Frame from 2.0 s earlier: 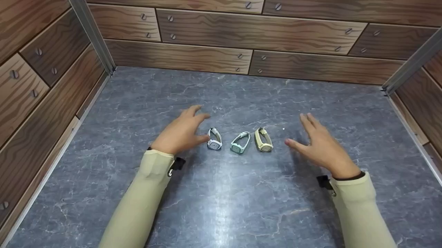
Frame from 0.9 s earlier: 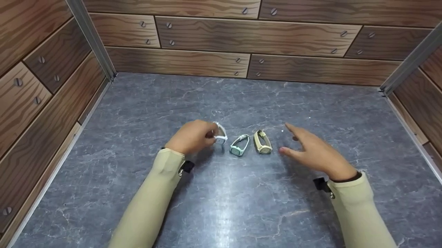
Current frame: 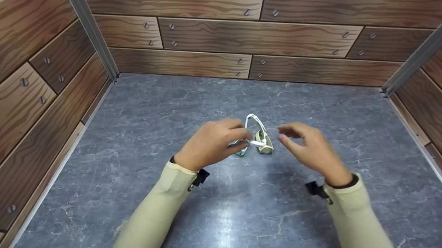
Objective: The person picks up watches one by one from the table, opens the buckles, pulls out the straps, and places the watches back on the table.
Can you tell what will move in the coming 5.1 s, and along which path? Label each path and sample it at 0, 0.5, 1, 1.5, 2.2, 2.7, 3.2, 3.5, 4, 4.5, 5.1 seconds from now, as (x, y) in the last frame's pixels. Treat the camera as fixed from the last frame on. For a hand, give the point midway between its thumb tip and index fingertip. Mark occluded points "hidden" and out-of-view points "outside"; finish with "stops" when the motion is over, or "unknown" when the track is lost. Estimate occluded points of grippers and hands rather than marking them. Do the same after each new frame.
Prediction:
white wristwatch: (256, 132) (271, 145) (271, 139) (264, 143) (260, 142) (258, 142) (257, 141) (258, 141) (260, 141) (259, 140) (263, 144)
left hand: (256, 147) (271, 157) (274, 152) (264, 145) stops
right hand: (282, 135) (275, 132) (275, 140) (268, 148) (267, 146) (264, 145) (263, 145) (263, 145) (263, 144) (262, 143) (266, 146)

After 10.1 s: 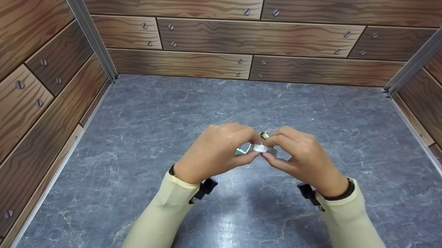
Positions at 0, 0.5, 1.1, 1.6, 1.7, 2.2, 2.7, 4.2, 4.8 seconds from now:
white wristwatch: (262, 149) (264, 149) (265, 144) (262, 141) (263, 142) (264, 144) (263, 143) (262, 143) (269, 138)
left hand: (264, 151) (268, 153) (270, 147) (266, 140) (266, 141) (266, 138) (267, 142) stops
right hand: (268, 152) (270, 153) (272, 148) (269, 144) (268, 146) (270, 146) (269, 148) (269, 150) (272, 143)

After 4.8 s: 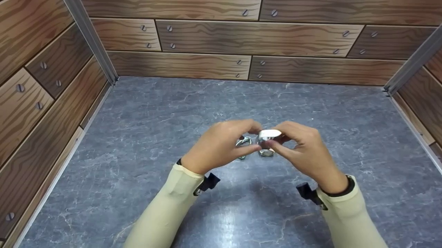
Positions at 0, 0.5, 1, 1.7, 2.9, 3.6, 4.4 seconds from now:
white wristwatch: (267, 138) (262, 137) (255, 135) (253, 133) (258, 139) (264, 143) (259, 135)
left hand: (267, 144) (264, 139) (260, 138) (262, 134) (265, 137) (270, 143) (263, 133)
right hand: (271, 144) (267, 143) (271, 134) (261, 133) (265, 143) (266, 150) (264, 138)

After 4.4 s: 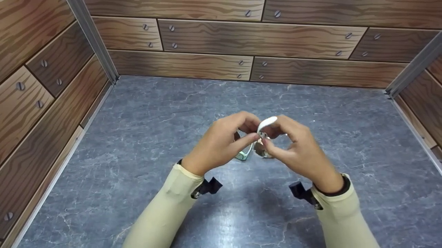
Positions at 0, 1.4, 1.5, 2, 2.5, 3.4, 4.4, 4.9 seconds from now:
right hand: (267, 140) (270, 135) (270, 133) (268, 134) (269, 141) (270, 141) (276, 136) (274, 135)

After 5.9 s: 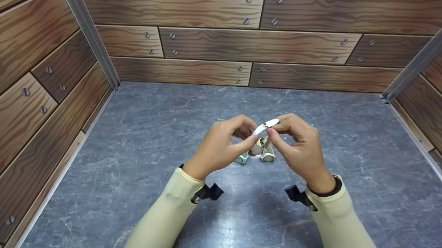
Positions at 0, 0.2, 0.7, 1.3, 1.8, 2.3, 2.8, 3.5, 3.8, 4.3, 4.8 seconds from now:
white wristwatch: (260, 138) (260, 138) (257, 142) (260, 142) (256, 138) (243, 145) (220, 156) (209, 157) stops
left hand: (263, 138) (264, 138) (265, 139) (263, 138) (259, 130) (238, 121) (227, 138) (209, 146) (209, 147) (213, 126) (235, 130)
right hand: (274, 135) (276, 135) (271, 137) (277, 130) (274, 130) (264, 130) (236, 140) (226, 143) (224, 141) (253, 130) (278, 132)

